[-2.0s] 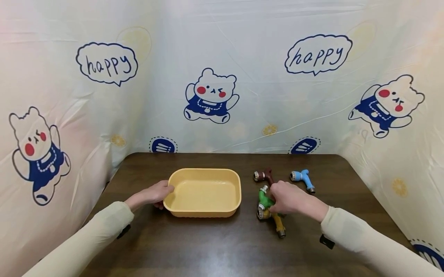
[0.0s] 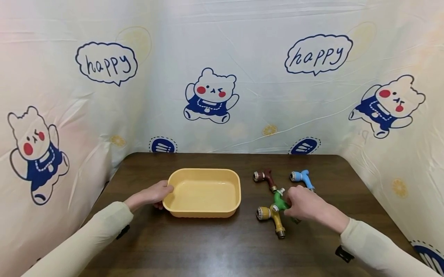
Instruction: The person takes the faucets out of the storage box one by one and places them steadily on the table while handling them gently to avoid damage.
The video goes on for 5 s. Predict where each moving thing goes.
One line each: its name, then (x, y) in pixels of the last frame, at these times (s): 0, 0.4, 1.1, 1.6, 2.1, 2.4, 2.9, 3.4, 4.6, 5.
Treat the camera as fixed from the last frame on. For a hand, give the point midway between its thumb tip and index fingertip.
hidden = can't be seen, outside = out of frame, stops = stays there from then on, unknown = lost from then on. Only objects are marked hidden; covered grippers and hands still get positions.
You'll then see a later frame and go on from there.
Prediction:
green faucet: (281, 203) (286, 206) (293, 209) (301, 211) (308, 214) (310, 215) (312, 215) stops
right hand: (285, 210) (289, 214) (294, 219) (301, 221) (308, 222) (309, 223) (311, 224) stops

